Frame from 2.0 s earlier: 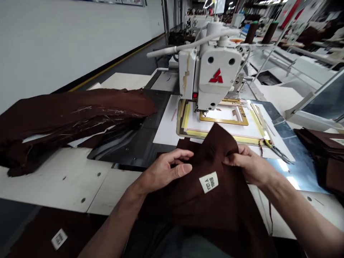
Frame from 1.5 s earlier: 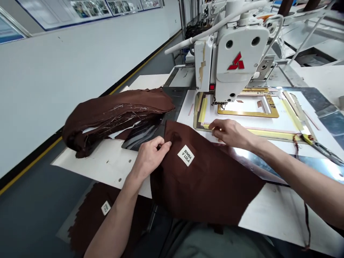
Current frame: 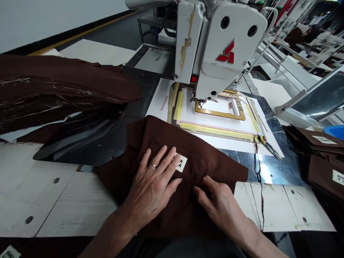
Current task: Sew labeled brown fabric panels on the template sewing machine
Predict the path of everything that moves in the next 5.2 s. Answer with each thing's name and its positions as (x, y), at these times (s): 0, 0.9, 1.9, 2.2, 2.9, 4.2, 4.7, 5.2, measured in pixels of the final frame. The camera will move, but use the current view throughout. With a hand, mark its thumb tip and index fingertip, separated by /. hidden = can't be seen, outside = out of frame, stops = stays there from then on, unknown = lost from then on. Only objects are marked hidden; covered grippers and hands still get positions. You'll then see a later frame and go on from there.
brown fabric panel with white label: (185, 179) (194, 180) (203, 168) (201, 167) (201, 168) stops
left hand: (178, 176)/(182, 157) (184, 173)/(185, 153) (217, 180)/(221, 149) (215, 177)/(221, 148) (216, 176)/(222, 148) (218, 177)/(223, 149) (218, 174)/(223, 148) (218, 180)/(223, 148)
right hand: (197, 188)/(205, 196) (215, 179)/(217, 189) (230, 172)/(221, 170) (229, 171)/(220, 168) (230, 169)/(226, 175) (223, 164)/(228, 169) (223, 165)/(230, 168) (226, 158)/(233, 162)

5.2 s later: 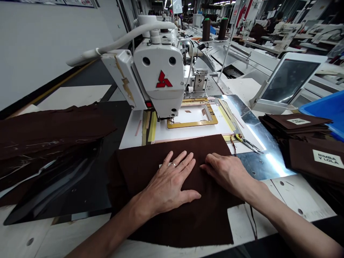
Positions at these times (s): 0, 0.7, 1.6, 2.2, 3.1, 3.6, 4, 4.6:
left hand: (198, 196)/(198, 161) (197, 195)/(197, 162) (196, 194)/(196, 163) (195, 193)/(194, 159) (196, 199)/(193, 160) (189, 202)/(192, 167) (189, 199)/(193, 169) (186, 195)/(193, 173)
right hand: (204, 169)/(211, 172) (202, 168)/(209, 172) (210, 161)/(214, 169) (201, 187)/(201, 162) (208, 179)/(202, 164) (207, 175)/(200, 161) (200, 166)/(194, 158) (206, 165)/(199, 157)

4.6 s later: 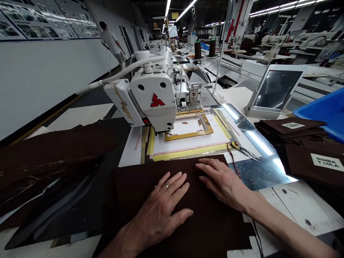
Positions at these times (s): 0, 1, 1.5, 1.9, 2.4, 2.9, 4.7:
brown fabric panel with white label: (177, 206) (182, 210) (180, 210) (180, 211) (181, 213) (180, 215) (177, 210)
yellow-handled thread snips with cord: (244, 150) (244, 150) (244, 150) (244, 150) (244, 150) (241, 151) (267, 159)
left hand: (186, 209)/(191, 186) (190, 183)/(194, 187) (187, 184)/(192, 186) (186, 183)/(192, 186) stops
right hand: (204, 177)/(196, 168) (222, 179)/(217, 174) (231, 167)/(230, 160) (228, 162)/(228, 153) (229, 171)/(225, 165) (226, 157)/(225, 154) (269, 160)/(269, 161)

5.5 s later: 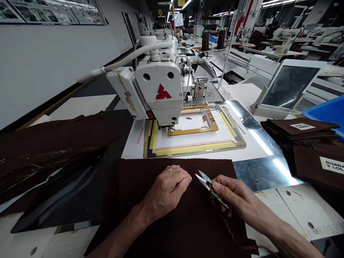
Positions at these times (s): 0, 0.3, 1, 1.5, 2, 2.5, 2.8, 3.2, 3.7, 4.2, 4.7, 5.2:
brown fabric panel with white label: (178, 208) (179, 209) (178, 209) (178, 209) (178, 211) (178, 211) (178, 211) (178, 212) (179, 214) (180, 215) (179, 205) (177, 202)
yellow-handled thread snips with cord: (211, 188) (208, 190) (205, 186) (207, 185) (205, 185) (206, 185) (205, 185) (205, 186) (208, 189) (209, 192) (216, 181) (207, 179)
left hand: (188, 180)/(194, 183) (188, 181)/(194, 184) (188, 182)/(194, 186) (186, 180)/(193, 183) (187, 181)/(194, 184) (187, 181)/(194, 185) (186, 179)/(192, 183) (186, 179)/(191, 183) (187, 180)/(192, 185) (188, 180)/(192, 185) (193, 195)/(199, 195) (192, 201)/(200, 193)
right hand: (215, 185)/(216, 200) (205, 196)/(215, 200) (204, 191)/(217, 200) (206, 188)/(218, 200) (204, 190)/(216, 199) (205, 188)/(217, 198) (205, 191)/(217, 198) (205, 193)/(217, 199) (207, 195)/(220, 202) (207, 198)/(218, 205) (215, 188)/(223, 194) (208, 185)/(217, 190)

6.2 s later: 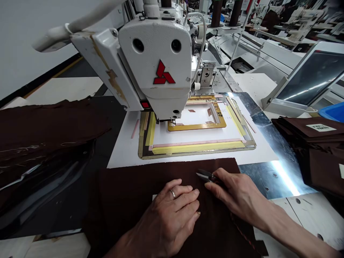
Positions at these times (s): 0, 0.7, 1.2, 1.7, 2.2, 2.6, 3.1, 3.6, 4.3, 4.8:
yellow-handled thread snips with cord: (210, 178) (212, 187) (211, 187) (211, 187) (210, 187) (212, 186) (209, 187) (212, 185) (216, 168) (218, 165)
right hand: (210, 185)/(220, 190) (212, 194)/(225, 198) (211, 192)/(225, 198) (211, 191)/(226, 199) (209, 192)/(223, 198) (212, 192)/(228, 200) (209, 192)/(223, 198) (211, 191)/(225, 197) (215, 174)/(223, 179) (219, 172)/(220, 173)

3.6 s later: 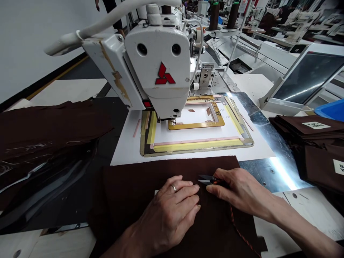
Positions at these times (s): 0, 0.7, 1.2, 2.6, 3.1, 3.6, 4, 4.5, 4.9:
brown fabric panel with white label: (177, 209) (177, 209) (177, 209) (189, 212) (196, 243) (189, 247) (189, 244) stops
yellow-handled thread snips with cord: (211, 180) (215, 165) (217, 161) (248, 160) (253, 169) stops
left hand: (195, 207)/(204, 201) (195, 206)/(203, 200) (195, 205)/(203, 200) (183, 180)/(179, 166) (198, 193)/(187, 199) (192, 208)/(191, 209) (194, 209)/(193, 209) (193, 205)/(192, 208) (191, 203)/(190, 207)
right hand: (210, 186)/(224, 191) (214, 170)/(221, 175) (218, 168)/(218, 169) (258, 171)/(256, 160) (210, 212)/(206, 206) (215, 194)/(208, 192) (204, 198)/(201, 203) (203, 199)/(205, 206) (206, 201)/(202, 203)

